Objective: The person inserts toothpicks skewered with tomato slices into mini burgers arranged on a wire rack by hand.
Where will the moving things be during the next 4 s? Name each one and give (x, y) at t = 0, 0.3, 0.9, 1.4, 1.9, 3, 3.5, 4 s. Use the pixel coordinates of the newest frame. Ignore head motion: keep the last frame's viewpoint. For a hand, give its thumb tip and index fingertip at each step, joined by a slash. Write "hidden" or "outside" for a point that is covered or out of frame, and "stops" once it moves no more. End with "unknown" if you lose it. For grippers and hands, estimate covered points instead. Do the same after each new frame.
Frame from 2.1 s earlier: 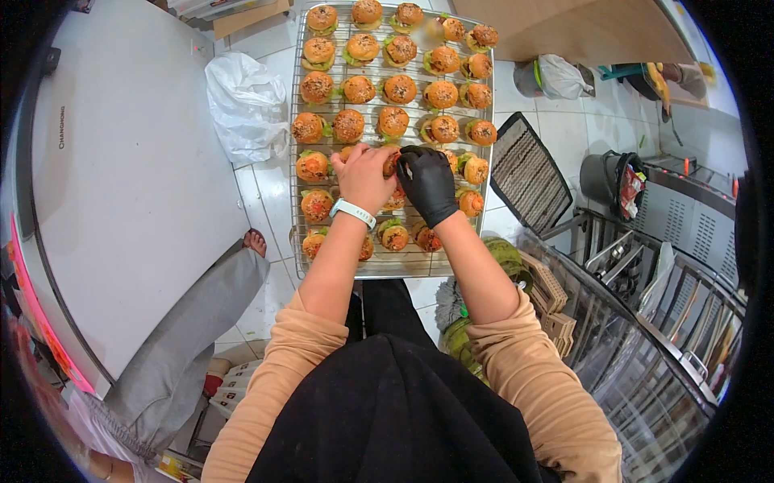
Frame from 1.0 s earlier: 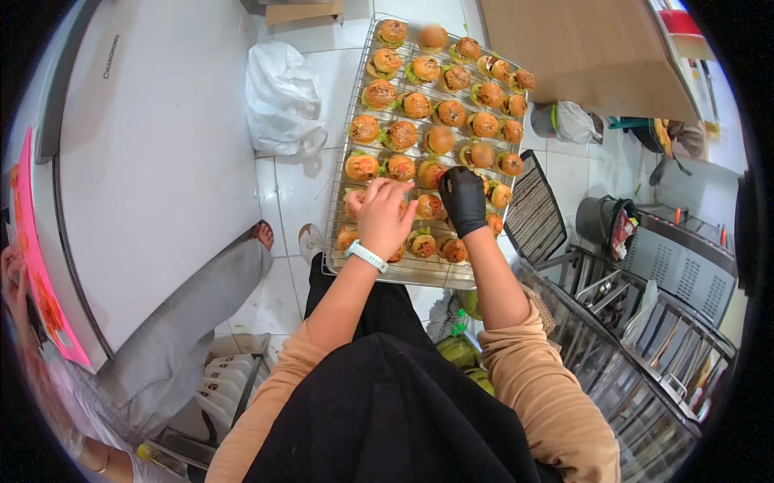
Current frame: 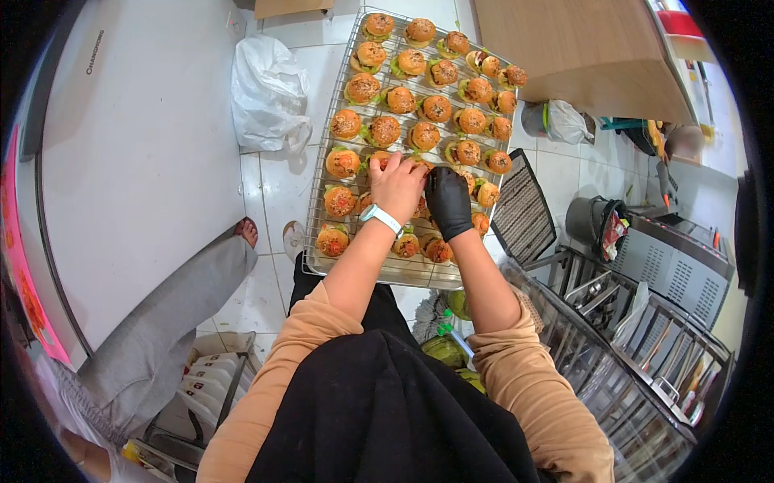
toothpick with tomato slice: hidden hidden hidden hidden (250, 248) (491, 190) (474, 181) (473, 186)
left hand: (421, 177)/(423, 168) (421, 181)/(422, 165) (268, 286)/(255, 269) (196, 296)/(186, 285) (254, 256)/(257, 233) (468, 195)/(467, 176) (464, 195)/(464, 175) (458, 202)/(456, 175)

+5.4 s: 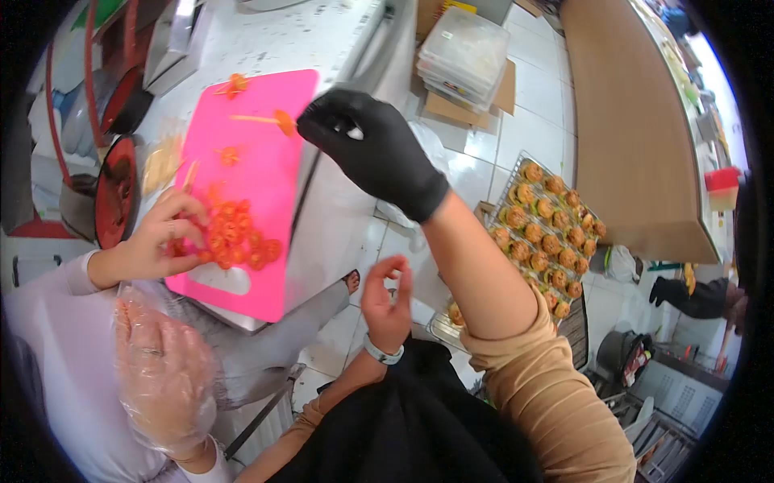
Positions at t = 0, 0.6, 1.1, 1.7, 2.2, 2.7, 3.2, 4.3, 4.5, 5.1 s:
toothpick with tomato slice: (278, 121) (579, 306) (582, 328) (578, 316) (566, 310) hidden hidden (565, 309) stops
toothpick with tomato slice: hidden hidden hidden hidden hidden hidden (247, 152) (523, 256) (529, 247) (511, 234)
left hand: (404, 273)/(401, 260) (575, 311)/(576, 307) (568, 319)/(574, 308) (564, 315)/(570, 305) (562, 315)/(569, 305) (541, 319)/(546, 299) (426, 305)/(419, 289) (521, 261)/(517, 251) (501, 247)/(497, 231) (500, 246)/(500, 233)
right hand: (309, 132)/(311, 125) (577, 315)/(574, 307) (580, 333)/(582, 331) (575, 320)/(577, 320) (563, 314)/(565, 313) (589, 300)/(592, 292) (256, 173)/(260, 157) (529, 262)/(521, 258) (532, 249)/(531, 246) (510, 243)/(511, 239)

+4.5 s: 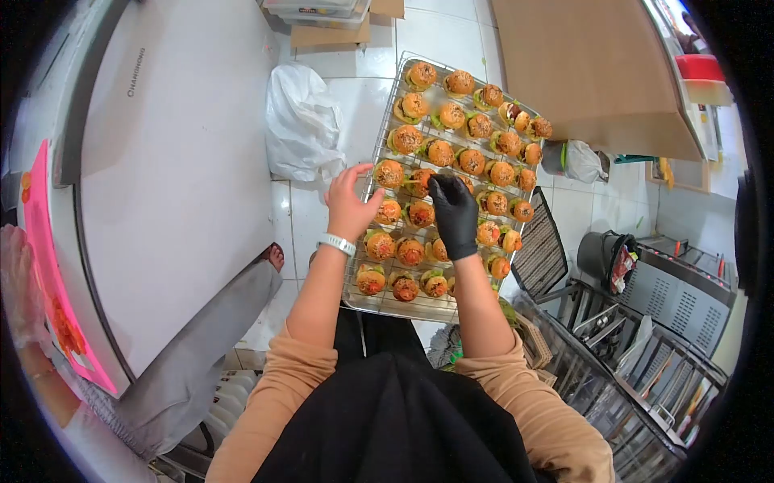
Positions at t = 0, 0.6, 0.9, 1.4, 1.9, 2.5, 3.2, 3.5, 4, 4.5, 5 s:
toothpick with tomato slice: (422, 182) (393, 170) (389, 167) (389, 174) hidden hidden (393, 170) hidden hidden hidden (397, 162)
toothpick with tomato slice: (35, 243) (35, 243) (35, 243) (35, 243) (35, 243) (23, 231) (446, 192) (448, 190) (436, 181) (427, 178) (427, 183)
left hand: (385, 191)/(374, 170) (391, 187)/(386, 168) (389, 187)/(387, 168) (388, 187)/(386, 168) (353, 233)/(336, 207) (283, 239)/(264, 220) (406, 200)/(398, 178) (428, 193)/(425, 169) (424, 196)/(422, 176) (418, 199)/(422, 178) (405, 175)/(385, 144)
right hand: (431, 184)/(430, 179) (399, 181)/(399, 175) (393, 178)/(392, 173) (395, 185)/(396, 172) (208, 121)/(194, 95) (22, 228)/(30, 223) (451, 196)/(456, 192) (447, 195)/(456, 194) (436, 188)/(444, 184) (430, 194)/(432, 183) (450, 188)/(456, 174)

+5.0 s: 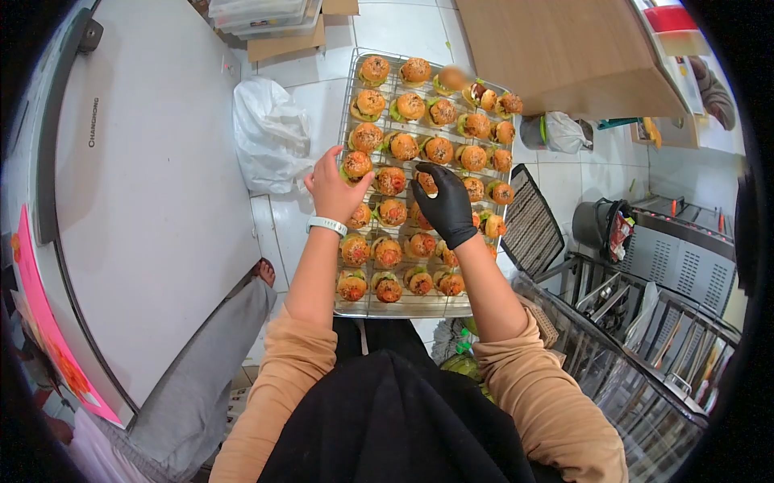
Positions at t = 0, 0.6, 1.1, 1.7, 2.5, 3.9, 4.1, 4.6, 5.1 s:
toothpick with tomato slice: (14, 248) (14, 248) (14, 248) (14, 248) hidden (465, 183) (452, 176) (443, 179) (436, 178)
left hand: (368, 176)/(342, 148) (363, 191)/(348, 162) (334, 238)/(306, 211) (231, 366)/(218, 358) (217, 364)/(210, 357) (434, 194)/(427, 175) (429, 188)/(430, 170) (429, 189)/(430, 171) (428, 197)/(424, 173)
right hand: (414, 183)/(420, 167) (422, 198)/(426, 182) (406, 171)/(412, 147) unknown

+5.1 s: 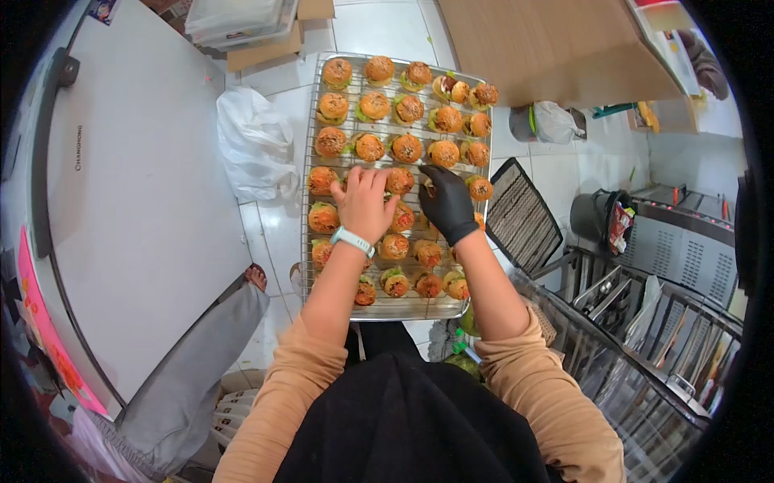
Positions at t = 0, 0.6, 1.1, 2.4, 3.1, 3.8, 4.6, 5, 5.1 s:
toothpick with tomato slice: hidden hidden hidden (470, 187) (448, 187) hidden hidden (446, 190) (446, 190)
toothpick with tomato slice: hidden (31, 316) (31, 316) hidden hidden hidden (43, 354) (218, 351) (323, 326)
left hand: (392, 197)/(387, 174) (230, 323)/(220, 315) (149, 337)/(149, 328) (452, 196)/(446, 177) (445, 200)/(442, 182) (282, 372)/(270, 363) (144, 397)/(144, 378) (217, 354)/(229, 331) (321, 335)/(332, 310)
right hand: (422, 186)/(421, 168) (28, 290)/(22, 276) (25, 309)/(24, 296) (472, 188)/(477, 188) (449, 197)/(454, 192) (216, 189)/(202, 164) (47, 356)/(49, 341) (259, 377)/(257, 347) (366, 346)/(363, 317)

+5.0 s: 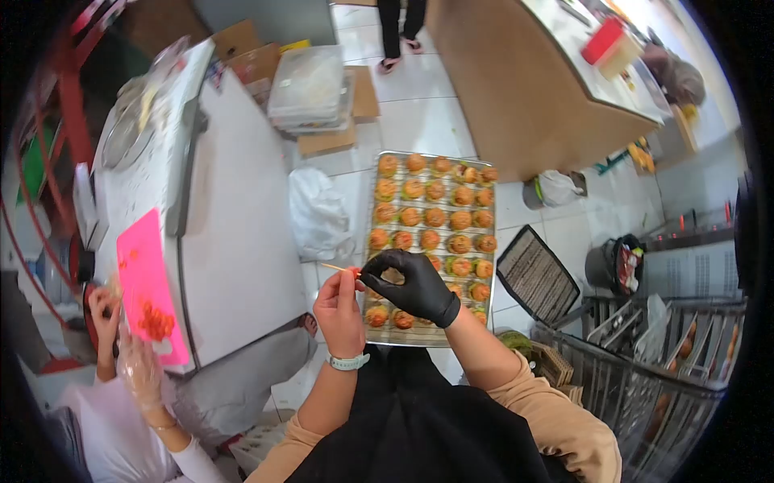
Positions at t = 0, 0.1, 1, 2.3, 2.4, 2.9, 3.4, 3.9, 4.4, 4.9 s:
toothpick with tomato slice: (348, 270) (396, 264) (502, 242) (488, 242) stops
toothpick with tomato slice: (134, 255) (134, 255) (134, 255) (134, 255) (134, 255) (134, 255) (131, 255) (293, 261) (402, 260) (427, 260)
left hand: (344, 277)/(351, 268) (393, 271)/(397, 263) (492, 249)/(490, 238) (485, 253)/(483, 238) (471, 262)/(466, 248) (327, 337)/(320, 332) (277, 339)/(273, 335) (292, 270)/(296, 258) (401, 265)/(402, 256) (427, 267)/(423, 255)
right hand: (367, 280)/(366, 270) (411, 275)/(410, 265) (507, 243)/(510, 245) (508, 248)/(512, 245) (511, 246)/(514, 243) (227, 227)/(226, 216) (137, 257)/(140, 249) (307, 266)/(303, 255) (415, 267)/(414, 256) (434, 265)/(432, 256)

